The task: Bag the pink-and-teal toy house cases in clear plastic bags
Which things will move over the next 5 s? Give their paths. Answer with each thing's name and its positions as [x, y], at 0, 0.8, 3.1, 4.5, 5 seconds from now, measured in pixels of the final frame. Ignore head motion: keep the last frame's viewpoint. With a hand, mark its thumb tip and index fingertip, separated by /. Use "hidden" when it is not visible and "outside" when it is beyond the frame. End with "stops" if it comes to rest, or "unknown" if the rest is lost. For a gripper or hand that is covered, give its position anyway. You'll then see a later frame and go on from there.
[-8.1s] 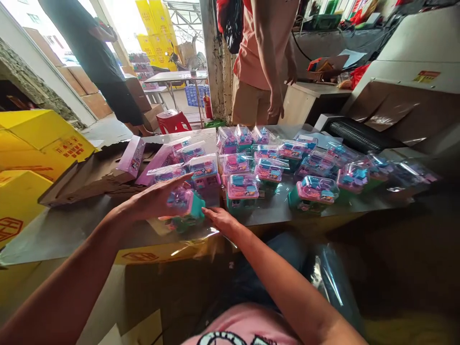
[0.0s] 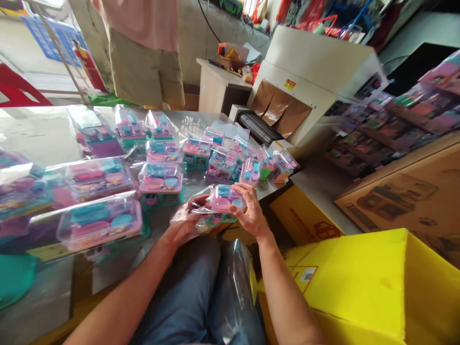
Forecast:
clear plastic bag: [196, 211] [211, 206] [225, 199] stops
right hand: [230, 207]/[233, 187] [226, 204]/[217, 192] [248, 216]/[246, 201] [242, 215]/[241, 201] [246, 213]/[244, 197]

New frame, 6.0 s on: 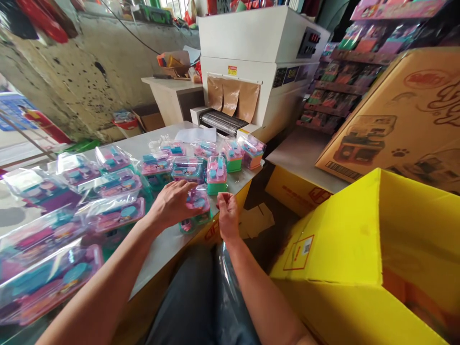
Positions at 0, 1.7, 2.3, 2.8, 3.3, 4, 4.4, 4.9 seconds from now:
pink-and-teal toy house case: [194, 207] [177, 193] stops
clear plastic bag: [194, 207] [175, 191] stops
clear plastic bag: hidden hidden outside [150, 294] [196, 305] [201, 238] [200, 224] [204, 229]
stack of clear plastic bags: [226, 283] hidden hidden [203, 300] [219, 293] stops

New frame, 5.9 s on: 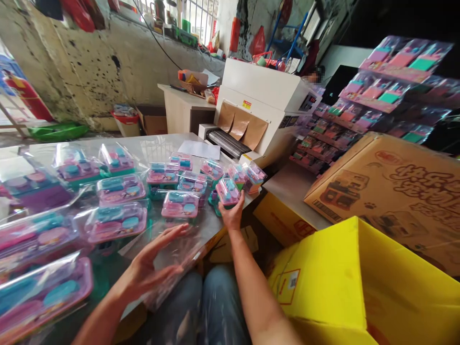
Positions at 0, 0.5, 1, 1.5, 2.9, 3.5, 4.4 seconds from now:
pink-and-teal toy house case: [226, 194] [227, 202] [227, 202] [227, 202] [201, 237] [189, 244] [172, 249]
clear plastic bag: [172, 261] [159, 256] [155, 263] [152, 272] [143, 266] [138, 272] [159, 255]
stack of clear plastic bags: [198, 321] outside outside hidden hidden hidden hidden
left hand: [179, 268]/[181, 228] [169, 252]/[165, 223] [164, 261]/[167, 225] [171, 269]/[170, 229] [173, 270]/[174, 223] [169, 260]/[172, 229] unknown
right hand: [220, 203]/[243, 192] outside/[174, 292] outside [199, 304]/[203, 284] [208, 251]/[220, 213] [199, 261]/[204, 219] [181, 255]/[169, 238]

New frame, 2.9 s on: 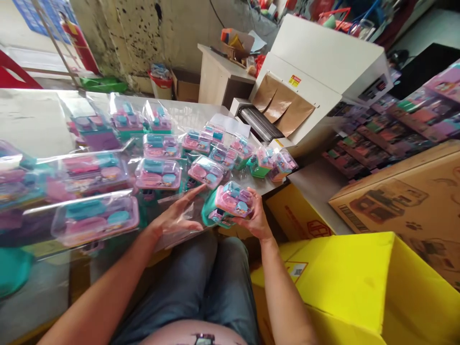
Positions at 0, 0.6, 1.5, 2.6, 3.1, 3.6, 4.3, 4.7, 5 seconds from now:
pink-and-teal toy house case: [229, 205] [217, 208] [205, 208] [223, 207] [211, 205] [216, 207] [212, 202] [209, 203] [213, 207]
clear plastic bag: [181, 215] [177, 219] [195, 210] [217, 210] [208, 208] [214, 208] [213, 203] stops
right hand: [233, 219]/[247, 189] [223, 225]/[232, 190] [210, 215]/[203, 198] [244, 211]/[246, 196] [231, 214]/[235, 199] [230, 215]/[236, 199] [228, 226]/[234, 204] [230, 222]/[234, 204] [230, 207]/[236, 198]

